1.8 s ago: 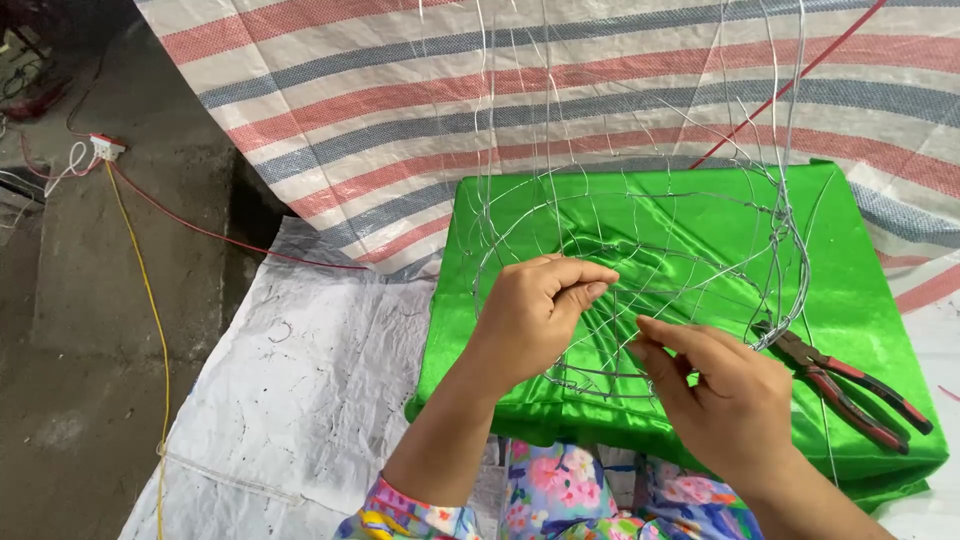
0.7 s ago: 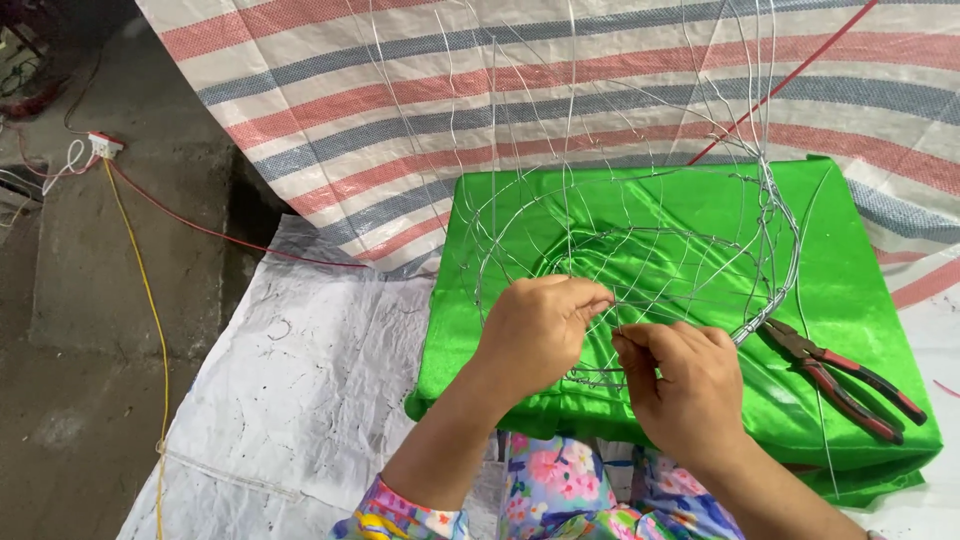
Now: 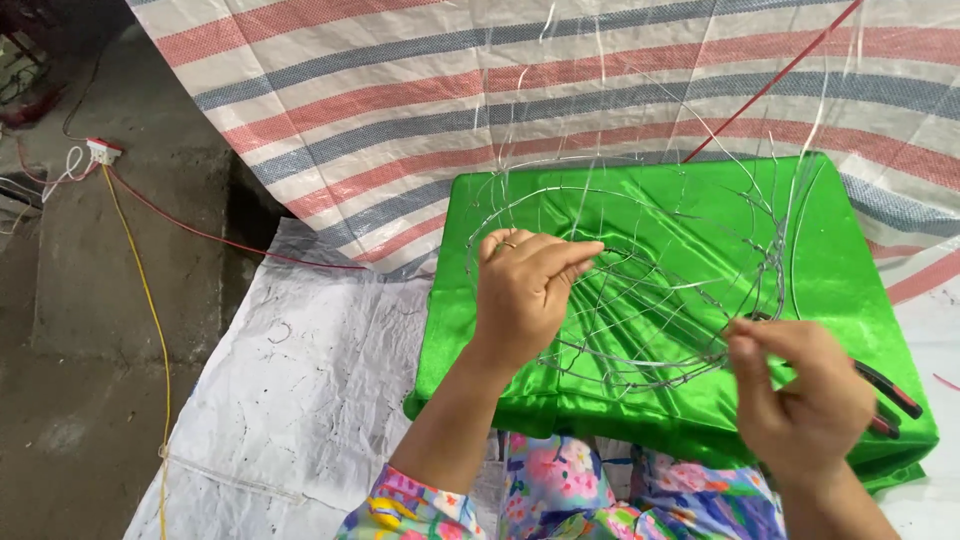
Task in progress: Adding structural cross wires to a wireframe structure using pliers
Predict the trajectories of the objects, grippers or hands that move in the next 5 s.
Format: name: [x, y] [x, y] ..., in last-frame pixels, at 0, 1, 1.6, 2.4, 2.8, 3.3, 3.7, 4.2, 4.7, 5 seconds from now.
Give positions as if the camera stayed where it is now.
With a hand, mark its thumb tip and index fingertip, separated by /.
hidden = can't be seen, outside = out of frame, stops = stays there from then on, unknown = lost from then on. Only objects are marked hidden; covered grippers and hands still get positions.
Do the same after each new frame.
silver wire basket frame: [627, 267] [624, 239] [617, 231] [620, 236] [623, 237] [623, 238] [624, 236] [610, 235] stops
left hand: [588, 260]/[598, 251] [510, 249]/[497, 227] [635, 288]/[680, 248] [617, 266]/[579, 276] [578, 180]/[606, 178] [579, 222]/[581, 195] [566, 207]/[596, 170] [587, 364]/[597, 339] [608, 363]/[606, 342] [606, 361]/[608, 340]
right hand: [735, 339]/[744, 328] [742, 226]/[742, 220] [729, 230]/[728, 226] [726, 231]/[726, 230] [727, 227]/[725, 233] [730, 225]/[727, 237] [731, 223]/[730, 231] [718, 214]/[718, 221] [707, 214]/[711, 218] [708, 214]/[712, 222]

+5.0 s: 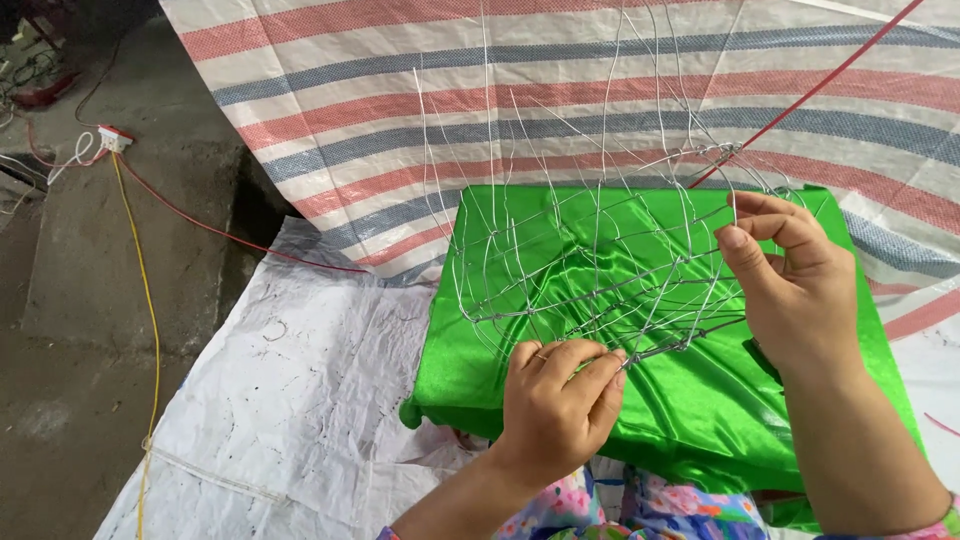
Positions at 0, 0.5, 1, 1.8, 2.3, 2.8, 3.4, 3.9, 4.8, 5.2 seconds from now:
silver wire basket frame: [624, 252] [625, 248] [619, 249] [649, 242] [641, 254] [638, 244] [621, 242] [617, 253] [607, 260] [602, 254]
left hand: [618, 373]/[622, 352] [621, 369]/[620, 354] [619, 362]/[614, 351] [592, 245]/[599, 218] [553, 254]/[607, 189] [551, 298]/[568, 231] [568, 323]/[551, 342] [589, 300]/[546, 320] [620, 303]/[544, 254] [630, 271]/[550, 266]
right hand: [726, 237]/[729, 245] [727, 233]/[729, 233] [682, 298]/[732, 222] [669, 316]/[661, 318] [676, 349]/[659, 333] [672, 332]/[657, 322] [667, 331]/[649, 321] [665, 343]/[647, 337] [669, 354]/[653, 346] [626, 355]/[652, 322]

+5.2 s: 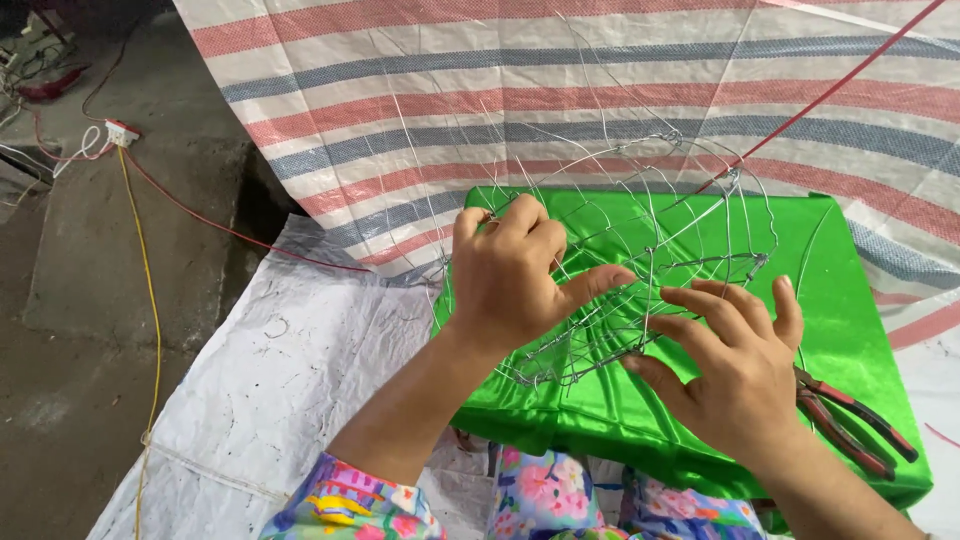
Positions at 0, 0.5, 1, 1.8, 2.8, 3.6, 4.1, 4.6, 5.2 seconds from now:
silver wire basket frame: [603, 258] [609, 267] [607, 276] [602, 277] [568, 326] [571, 319] [582, 301] [591, 264] [569, 303]
left hand: [631, 275]/[551, 269] [616, 185]/[621, 178] [600, 326]/[582, 215] [577, 315]/[557, 221] [585, 304]/[583, 226] [566, 263]/[584, 210] [539, 203]/[536, 170] [617, 367]/[586, 263] [577, 415]/[546, 325]
right hand: [625, 359]/[652, 327] [622, 368]/[625, 347] [638, 374]/[638, 343] [654, 361]/[679, 309] [567, 445]/[583, 417] [571, 447]/[586, 421] [611, 400]/[694, 321] [641, 385]/[740, 283] [657, 387]/[681, 292]

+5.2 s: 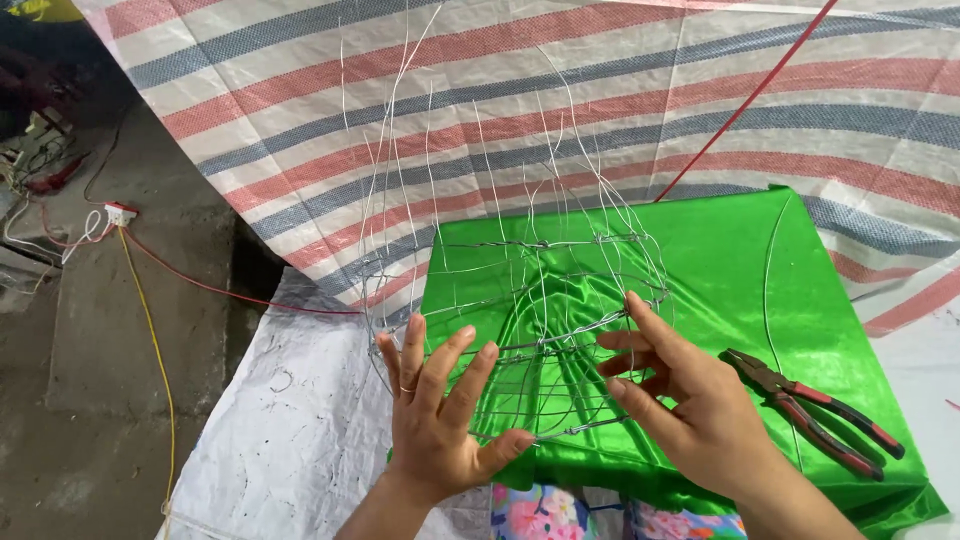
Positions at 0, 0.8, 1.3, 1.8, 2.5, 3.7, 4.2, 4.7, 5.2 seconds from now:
silver wire basket frame: [518, 322] [489, 325] [489, 326] [489, 334] [563, 307] [587, 245] [590, 250] [597, 250] [593, 259]
left hand: [535, 434]/[495, 348] [433, 382]/[411, 335] [434, 382]/[409, 337] [442, 394]/[416, 344] [444, 392]/[398, 350] [546, 364]/[556, 316] [556, 339]/[569, 320] [551, 330]/[546, 320] [563, 372]/[551, 333]
right hand: [616, 395]/[626, 298] [543, 452]/[576, 327] [546, 445]/[576, 331] [604, 359]/[605, 295] [701, 269]/[686, 254] [613, 369]/[602, 334] [613, 374]/[601, 355] [622, 373]/[604, 357] [629, 364]/[620, 355]

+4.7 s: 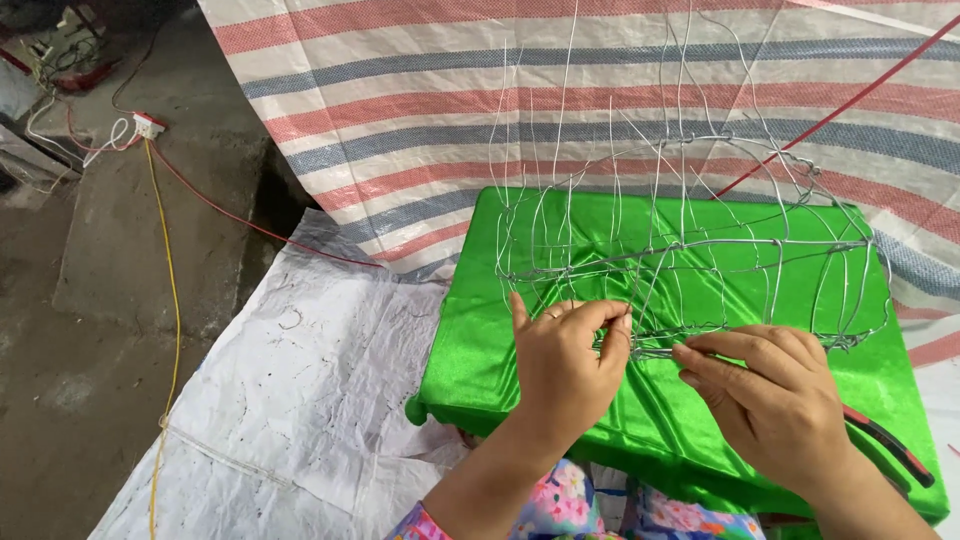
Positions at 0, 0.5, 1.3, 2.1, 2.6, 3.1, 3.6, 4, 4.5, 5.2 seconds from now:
red and black pliers: [870, 432] [870, 432] [870, 432] [870, 432] [870, 432] [870, 432] [870, 432] [870, 432] [870, 432] [823, 419]
left hand: [624, 322]/[622, 311] [624, 366]/[625, 325] [650, 357]/[659, 335] [671, 360]/[675, 341] [676, 347]/[691, 334] [680, 350]/[696, 336] [676, 360]/[686, 342] [666, 357]/[678, 335] [672, 368]/[670, 339] [653, 358]/[660, 337]
right hand: [691, 377]/[677, 358] [699, 370]/[694, 359] [695, 377]/[710, 346] [680, 371]/[698, 347] [745, 357]/[781, 319] [714, 364]/[759, 324] [737, 360]/[744, 333] [740, 359]/[743, 334] [731, 362]/[739, 333] [813, 452]/[853, 421]

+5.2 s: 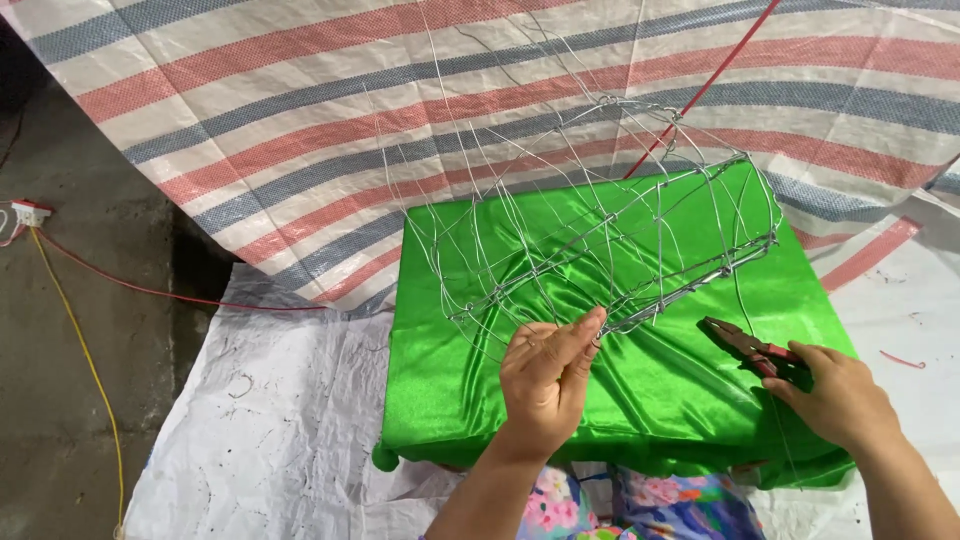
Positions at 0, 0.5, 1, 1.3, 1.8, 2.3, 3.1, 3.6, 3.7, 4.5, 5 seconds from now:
red and black pliers: [768, 355] [757, 358] [842, 385] [786, 440] [736, 439] [704, 441] [663, 438] [606, 411] [601, 408] [574, 393] [575, 391]
left hand: [598, 342]/[598, 322] [598, 335]/[596, 313] [606, 336]/[596, 324] [607, 335]/[603, 327] [611, 339]/[607, 321] [608, 349]/[595, 351] [606, 340]/[601, 330] [571, 344]/[577, 331] [561, 349]/[571, 327] stops
right hand: [767, 387]/[795, 349] [761, 375]/[781, 366] [848, 398]/[826, 381] [810, 439]/[738, 430] [736, 455]/[705, 447] [706, 460]/[673, 450] [663, 468]/[637, 458] [607, 437]/[593, 433] [604, 435]/[588, 432] [570, 416]/[564, 407] [570, 418]/[563, 413]

